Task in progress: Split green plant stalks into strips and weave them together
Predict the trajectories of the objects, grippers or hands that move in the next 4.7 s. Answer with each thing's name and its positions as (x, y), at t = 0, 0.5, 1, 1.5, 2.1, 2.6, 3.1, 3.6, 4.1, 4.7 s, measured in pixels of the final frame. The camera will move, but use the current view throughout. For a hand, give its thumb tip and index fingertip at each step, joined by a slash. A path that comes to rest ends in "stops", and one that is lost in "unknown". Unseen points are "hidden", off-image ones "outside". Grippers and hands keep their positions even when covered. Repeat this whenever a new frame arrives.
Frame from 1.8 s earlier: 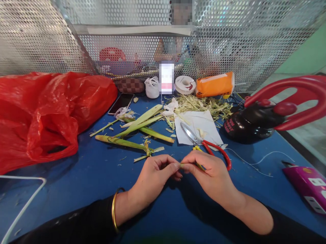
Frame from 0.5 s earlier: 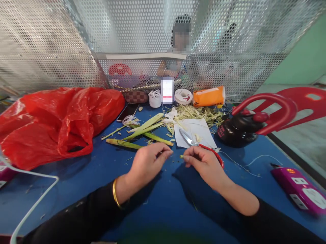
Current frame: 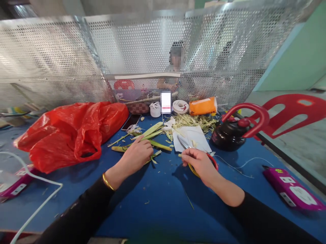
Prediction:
woven green leaf figure: (153, 157) (165, 145) (166, 147) (178, 160) (176, 164) stops
small pale leaf piece: (180, 155) (183, 150) (190, 143) (181, 157) hidden hidden hidden hidden hidden hidden
left hand: (153, 157)/(153, 161) (164, 146)/(163, 146) (166, 150)/(163, 147) (175, 160)/(175, 161) (177, 163)/(180, 166) (178, 165)/(181, 169) (175, 162)/(178, 163) (169, 156)/(177, 161) (168, 154)/(178, 161) (178, 165)/(180, 164)
right hand: (181, 155)/(182, 159) (185, 148)/(186, 152) (190, 147)/(188, 149) (182, 157)/(182, 160) (180, 161)/(180, 166) (179, 162)/(178, 166) (187, 155)/(186, 156) (188, 154)/(186, 157) (187, 155)/(185, 157) (180, 163)/(177, 165)

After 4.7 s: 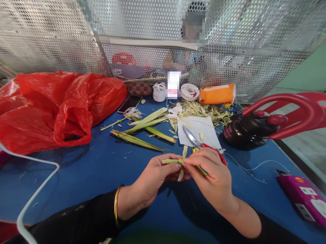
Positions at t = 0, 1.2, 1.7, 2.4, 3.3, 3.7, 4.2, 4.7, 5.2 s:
small pale leaf piece: hidden hidden (186, 169) (182, 167) hidden hidden hidden (187, 161) (189, 159)
left hand: (187, 165)/(187, 162) (188, 167)/(186, 160) (184, 163)/(181, 158) (185, 163)/(180, 155) (184, 164)/(188, 164) (186, 161)/(186, 163) (182, 157)/(182, 160) (186, 162)/(189, 164) (187, 167)/(188, 164)
right hand: (188, 161)/(184, 164) (190, 164)/(186, 169) (194, 169)/(189, 172) (191, 163)/(186, 168) (191, 162)/(188, 169) (189, 163)/(187, 171) (185, 170)/(178, 166) (188, 162)/(188, 167) (188, 161)/(190, 167)

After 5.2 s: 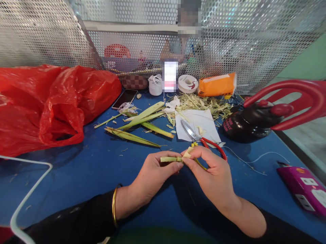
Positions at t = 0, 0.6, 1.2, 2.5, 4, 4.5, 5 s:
left hand: (185, 164)/(186, 160) (186, 161)/(182, 160) (184, 161)/(179, 159) (187, 165)/(177, 163) (179, 158)/(181, 163) (181, 159)/(181, 167) (181, 160)/(182, 170)
right hand: (186, 157)/(188, 163) (185, 158)/(188, 165) (183, 154)/(188, 145) (182, 157)/(186, 150) (181, 159)/(176, 154) (185, 160)/(182, 166) (185, 160)/(183, 167)

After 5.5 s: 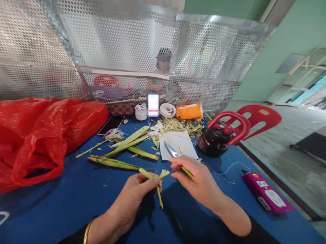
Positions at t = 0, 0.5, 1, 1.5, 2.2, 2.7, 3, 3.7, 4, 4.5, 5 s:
woven green leaf figure: (157, 182) (154, 177) (150, 172) (137, 151) (138, 150) (138, 148) (145, 150) (142, 152) (146, 157) (148, 155) (140, 147)
small pale leaf piece: (165, 174) (161, 169) (155, 164) (147, 147) (145, 144) (149, 144) (151, 144) (146, 143) hidden hidden hidden
thin pale fiber thread: (236, 163) (226, 172) (230, 149) (153, 138) (152, 137) (154, 137) hidden hidden hidden hidden hidden
left hand: (161, 177)/(161, 187) (158, 173)/(158, 179) (155, 167)/(156, 173) (144, 151)/(144, 155) (144, 145)/(145, 151) (141, 140)/(143, 145) (147, 146)/(150, 152) (146, 145)/(147, 150) (151, 154)/(151, 159) (151, 155)/(151, 162) (141, 143)/(143, 149)
right hand: (176, 173)/(171, 163) (232, 170)/(227, 173) (229, 151)/(229, 155) (154, 144)/(158, 149) (154, 146)/(155, 149) (159, 137)/(161, 142) (152, 145)/(154, 151) (150, 147)/(151, 152) (152, 148)/(153, 152) (146, 147)/(153, 152) (147, 152)/(146, 156)

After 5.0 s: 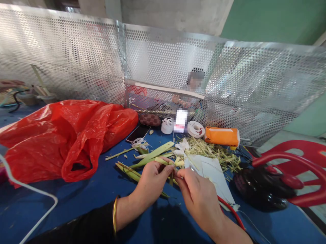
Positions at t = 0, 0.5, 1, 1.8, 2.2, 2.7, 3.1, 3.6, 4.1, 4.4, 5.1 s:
woven green leaf figure: (172, 168) (176, 176) (180, 178) (171, 171) (170, 171) (179, 182) (182, 186) (174, 173) (170, 172) (172, 175) (176, 174)
left hand: (175, 164)/(176, 171) (181, 184)/(183, 191) (180, 179)/(184, 181) (177, 173)/(178, 176) (176, 176)/(179, 177) (177, 188)/(181, 194) (178, 189)/(185, 186) (180, 174)/(181, 175) (176, 169)/(174, 169) (178, 174)/(176, 174) (185, 177)/(182, 171)
right hand: (180, 178)/(177, 181) (185, 174)/(181, 180) (177, 170)/(181, 180) (183, 179)/(179, 185) (180, 183)/(176, 190) (182, 171)/(184, 179) (178, 169)/(183, 180) (176, 170)/(180, 179) (181, 177)/(179, 186) (182, 176)/(178, 181) (179, 170)/(182, 180)

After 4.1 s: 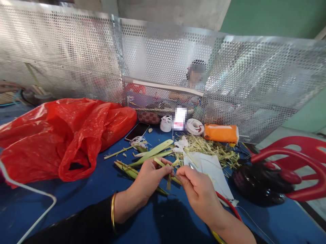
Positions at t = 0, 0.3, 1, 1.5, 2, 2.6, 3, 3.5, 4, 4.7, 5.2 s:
woven green leaf figure: (169, 169) (171, 172) (175, 172) (171, 174) (168, 179) (173, 180) (171, 178) (171, 183) (180, 227) (181, 238) (179, 234)
thin pale fiber thread: (188, 158) hidden hidden hidden hidden hidden hidden (178, 175) (190, 218) (189, 217) (186, 218)
left hand: (175, 167)/(173, 167) (177, 172)/(175, 172) (183, 175)/(181, 168) (176, 172)/(174, 173) (175, 170)/(173, 172) (175, 168)/(176, 168) (175, 168)/(173, 168) (178, 172)/(173, 175) (188, 215)/(184, 211) (182, 217)/(185, 223) (179, 215)/(179, 221)
right hand: (180, 175)/(178, 183) (181, 174)/(177, 178) (178, 168)/(181, 178) (179, 173)/(181, 184) (179, 173)/(179, 177) (176, 178)/(175, 180) (176, 179)/(176, 186) (180, 175)/(180, 180) (189, 210)/(190, 217) (195, 221)/(189, 213) (191, 227)/(190, 239)

